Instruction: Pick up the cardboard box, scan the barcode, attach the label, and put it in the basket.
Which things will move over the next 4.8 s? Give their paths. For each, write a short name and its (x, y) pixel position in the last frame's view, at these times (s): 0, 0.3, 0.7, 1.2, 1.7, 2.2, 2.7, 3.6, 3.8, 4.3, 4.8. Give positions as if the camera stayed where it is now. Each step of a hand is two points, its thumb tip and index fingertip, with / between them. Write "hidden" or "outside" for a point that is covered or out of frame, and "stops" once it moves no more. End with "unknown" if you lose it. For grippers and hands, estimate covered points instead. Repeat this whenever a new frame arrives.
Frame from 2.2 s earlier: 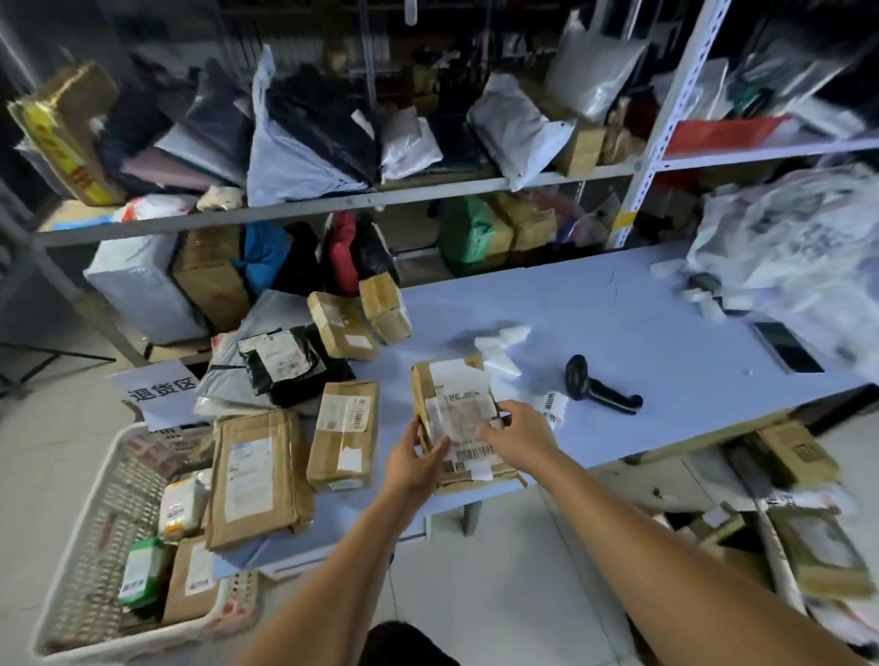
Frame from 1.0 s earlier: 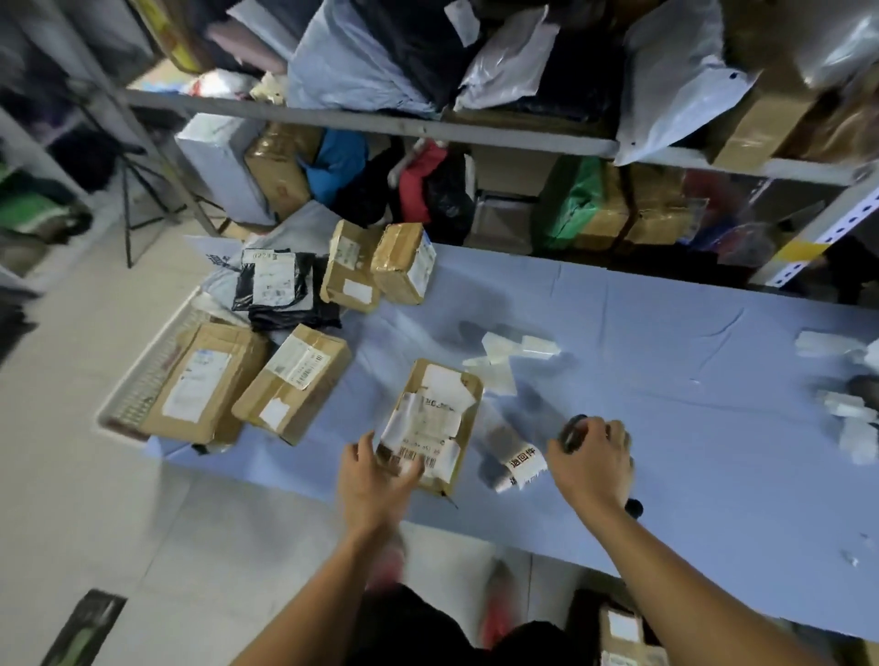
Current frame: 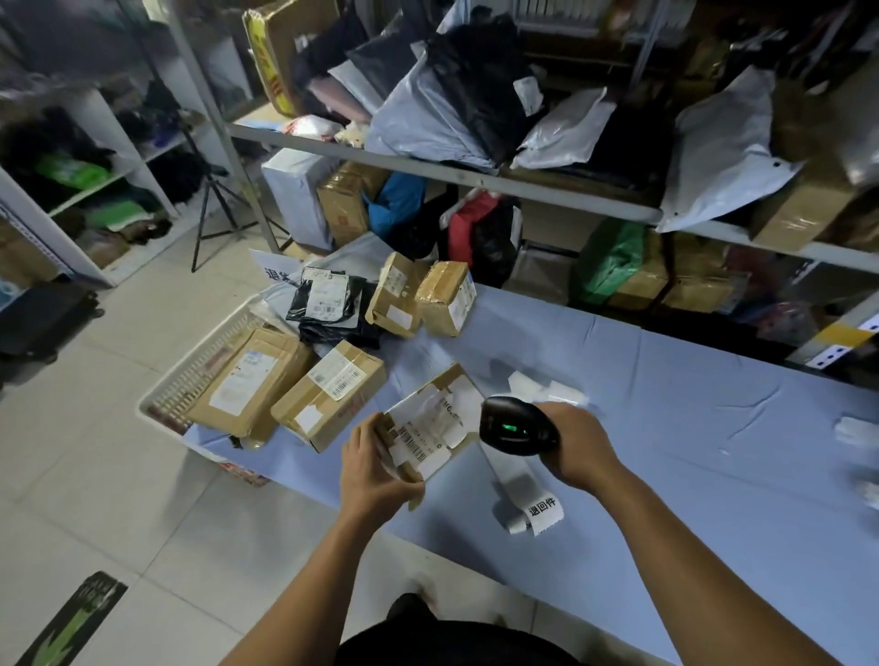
cardboard box with torn white labels: (433, 427) (427, 415) (425, 403) (428, 420) (443, 429) stops
black barcode scanner: (529, 430) (521, 430) (523, 436) (595, 458) (602, 502) (611, 517) stops
white strip of printed labels: (515, 470) (515, 470) (515, 470) (515, 470) (515, 470) (515, 470) (520, 449) (520, 429) (519, 427) (519, 428) (515, 448)
left hand: (421, 490)/(392, 420) (412, 475)/(383, 401) (406, 460)/(381, 387) (449, 465)/(392, 440) (469, 483)/(410, 451) (467, 465)/(399, 438) (469, 464)/(456, 441) (502, 465)/(505, 460) (503, 460)/(506, 458) (493, 444)/(494, 453) (478, 397)/(479, 405)
right hand: (550, 442)/(527, 436) (525, 434)/(513, 419) (528, 439)/(514, 422) (597, 490)/(601, 464) (591, 523)/(610, 502) (560, 518)/(564, 497) (534, 507)/(543, 479) (514, 464)/(524, 427) (512, 462)/(519, 428) (515, 464)/(515, 438) (559, 481)/(566, 464)

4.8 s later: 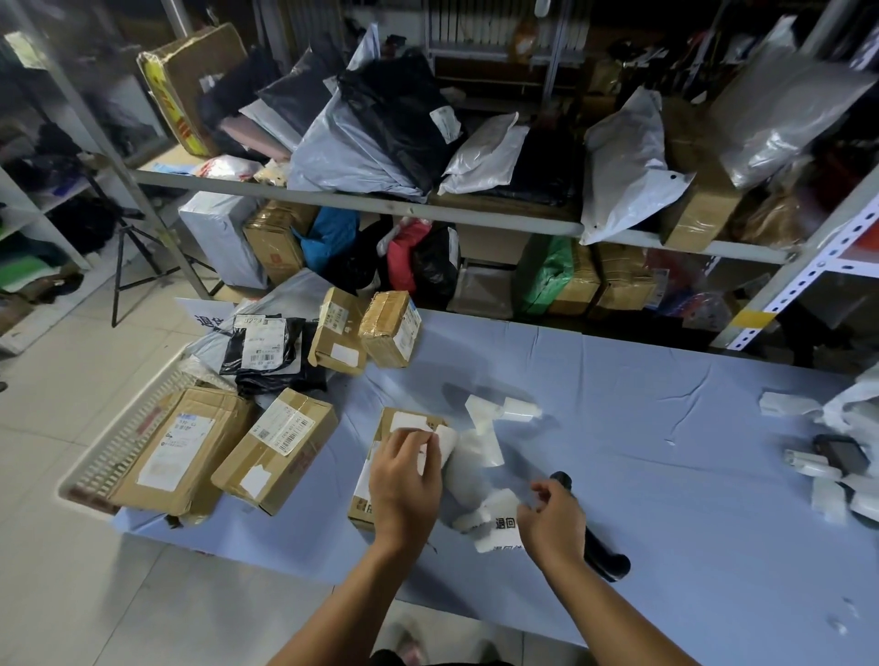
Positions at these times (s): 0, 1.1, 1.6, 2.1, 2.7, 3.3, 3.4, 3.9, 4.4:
cardboard box with torn white labels: (396, 467) (396, 467) (396, 467) (396, 467) (393, 466) (366, 454) (336, 452) (61, 517) outside
white sticker with black characters: (437, 439) (454, 495) (408, 482) (384, 459) (384, 463) (355, 452) (324, 452) (40, 520) outside
left hand: (430, 436)/(433, 443) (450, 494)/(444, 488) (397, 479)/(398, 476) (369, 450)/(368, 454) (363, 459)/(361, 450) (350, 479)/(335, 439) (318, 481)/(300, 441) (40, 560)/(4, 516) outside
right hand: (523, 505)/(528, 486) (460, 494)/(468, 466) (417, 482)/(427, 464) (389, 458)/(395, 455) (412, 468)/(426, 449) (380, 465)/(394, 453) (353, 461)/(366, 449) (80, 524)/(110, 501) outside

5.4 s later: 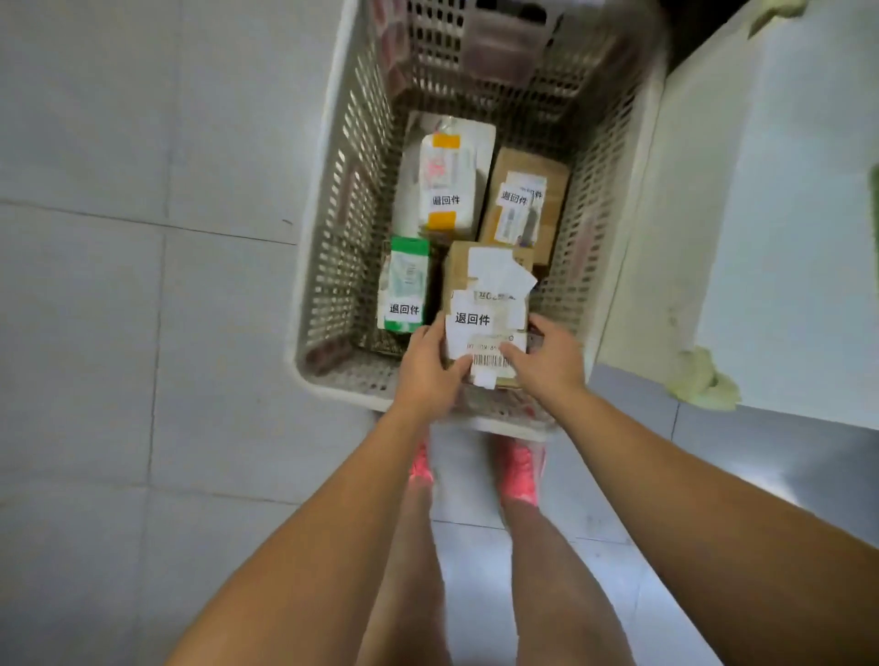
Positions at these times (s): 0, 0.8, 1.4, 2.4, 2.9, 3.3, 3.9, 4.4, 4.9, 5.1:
cardboard box with torn white labels: (486, 313) (495, 337) (495, 337) (495, 337) (495, 337) (495, 337) hidden hidden hidden hidden
left hand: (467, 357)/(449, 312) (511, 308)/(514, 194) unknown
right hand: (500, 346)/(519, 318) (652, 314)/(647, 252) unknown

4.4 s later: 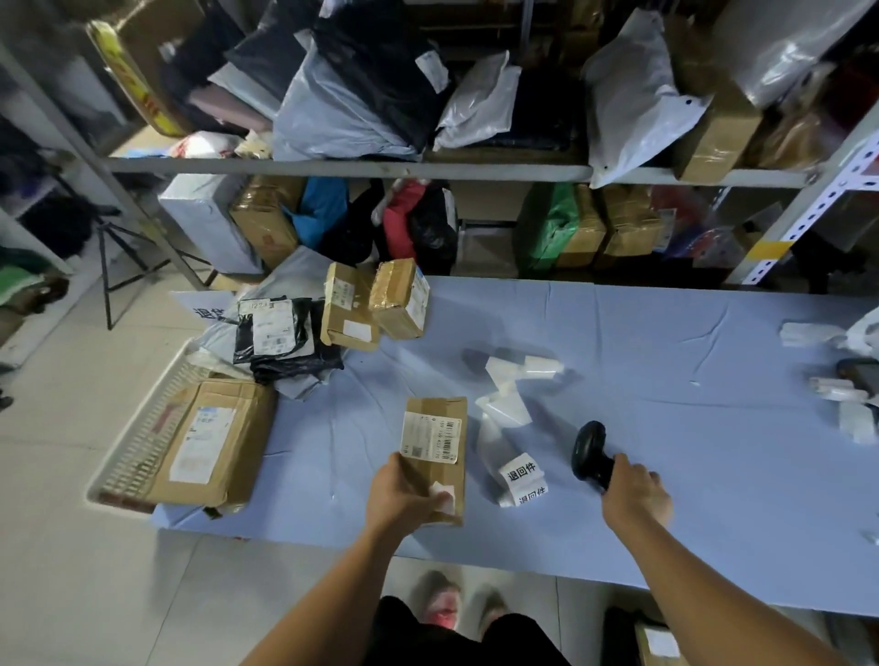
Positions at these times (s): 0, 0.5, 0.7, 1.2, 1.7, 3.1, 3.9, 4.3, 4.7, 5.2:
black barcode scanner: (602, 464) (533, 424) (522, 438) (542, 448) (601, 450) (626, 479) stops
white strip of printed labels: (504, 426) (504, 426) (504, 426) (504, 426) (504, 426) (505, 432) (504, 406) stops
left hand: (447, 497)/(418, 471) (444, 494)/(416, 466) (445, 490)/(417, 461) (449, 489)/(419, 460) (448, 492)/(426, 467) (460, 447)/(458, 427) (498, 426)/(504, 437) (496, 432)/(503, 440) (497, 434)/(507, 435) (486, 421)/(490, 432)
right hand: (610, 495)/(618, 461) (549, 447)/(534, 429) (533, 449)/(531, 448) (551, 459)/(553, 463) (604, 485)/(609, 459) (536, 493)/(535, 454) (503, 431)/(507, 413) (512, 436)/(503, 413) (513, 438)/(502, 418) (519, 448)/(512, 430)

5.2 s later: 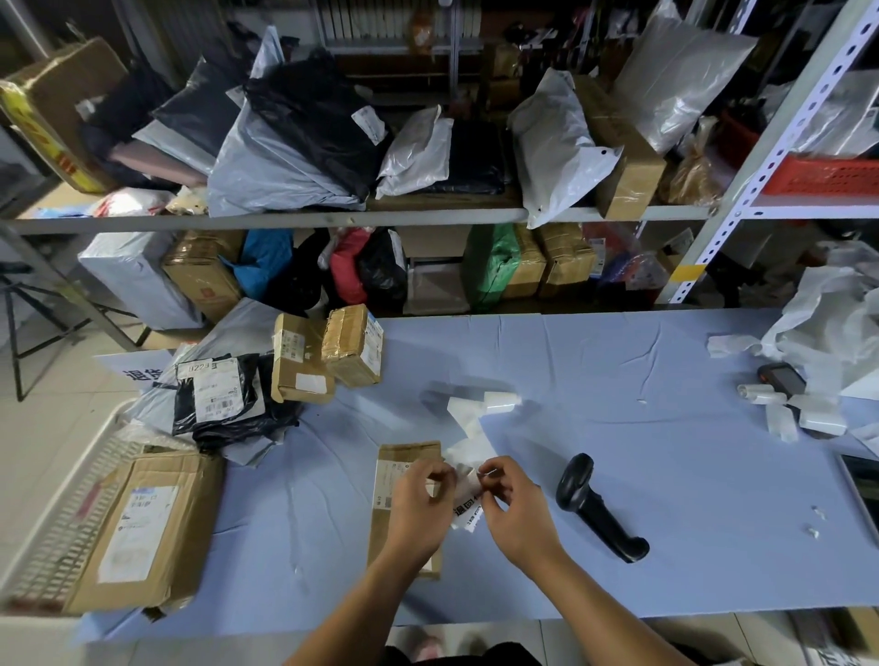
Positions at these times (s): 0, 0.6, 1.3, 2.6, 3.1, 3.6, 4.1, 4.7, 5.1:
flat cardboard box with shipping label and white patch: (405, 507) (405, 507) (405, 507) (405, 507) (406, 507) (392, 508) (236, 562) outside outside
white strip of printed labels: (470, 450) (479, 468) stops
white sticker with black characters: (466, 488) (408, 447) (423, 482) (387, 524) (389, 523) (376, 528) (202, 607) outside outside
left hand: (454, 471)/(459, 482) (396, 451)/(399, 447) (440, 504)/(409, 463) (374, 516)/(373, 517) (383, 529)/(367, 509) (369, 541)/(367, 515) (192, 619)/(189, 589) outside outside
right hand: (489, 495)/(481, 478) (532, 512)/(523, 496) (439, 474)/(448, 458) (397, 518)/(397, 512) (416, 518)/(436, 490) (398, 534)/(407, 512) (230, 606)/(247, 566) outside outside

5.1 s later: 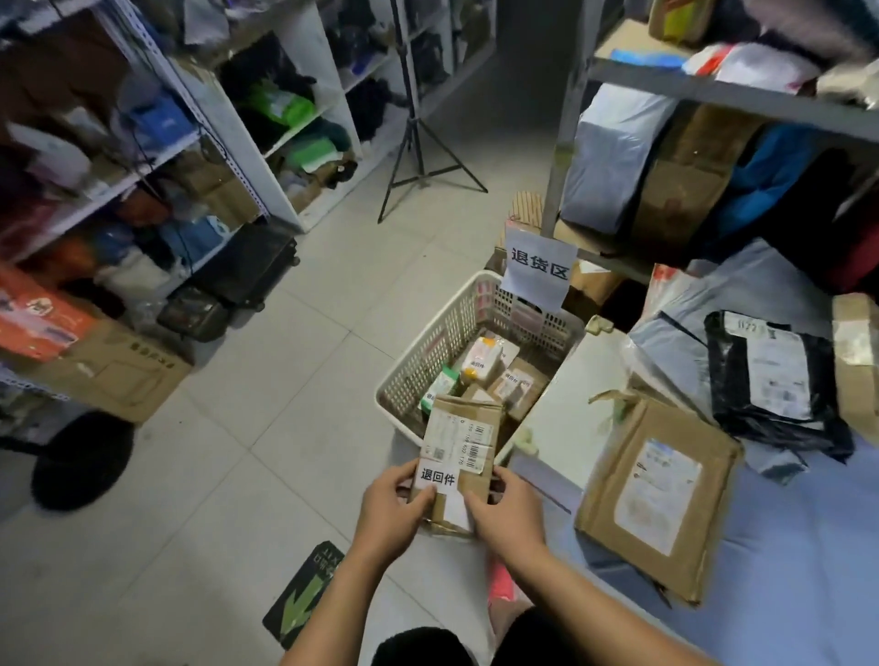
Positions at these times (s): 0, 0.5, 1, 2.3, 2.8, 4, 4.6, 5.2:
flat cardboard box with shipping label and white patch: (457, 463) (462, 347) (475, 335) (488, 355) (488, 355) (488, 355) hidden hidden
white sticker with black characters: (438, 477) (449, 364) (464, 348) hidden hidden (667, 399) hidden hidden
left hand: (432, 489)/(429, 461) (438, 362)/(444, 341) (456, 347)/(460, 338) (468, 291)/(483, 266) (524, 286)/(553, 244) outside outside outside
right hand: (459, 485)/(466, 469) (461, 358)/(474, 350) (472, 346)/(484, 340) (510, 303)/(522, 285) (619, 328)/(653, 302) outside outside outside

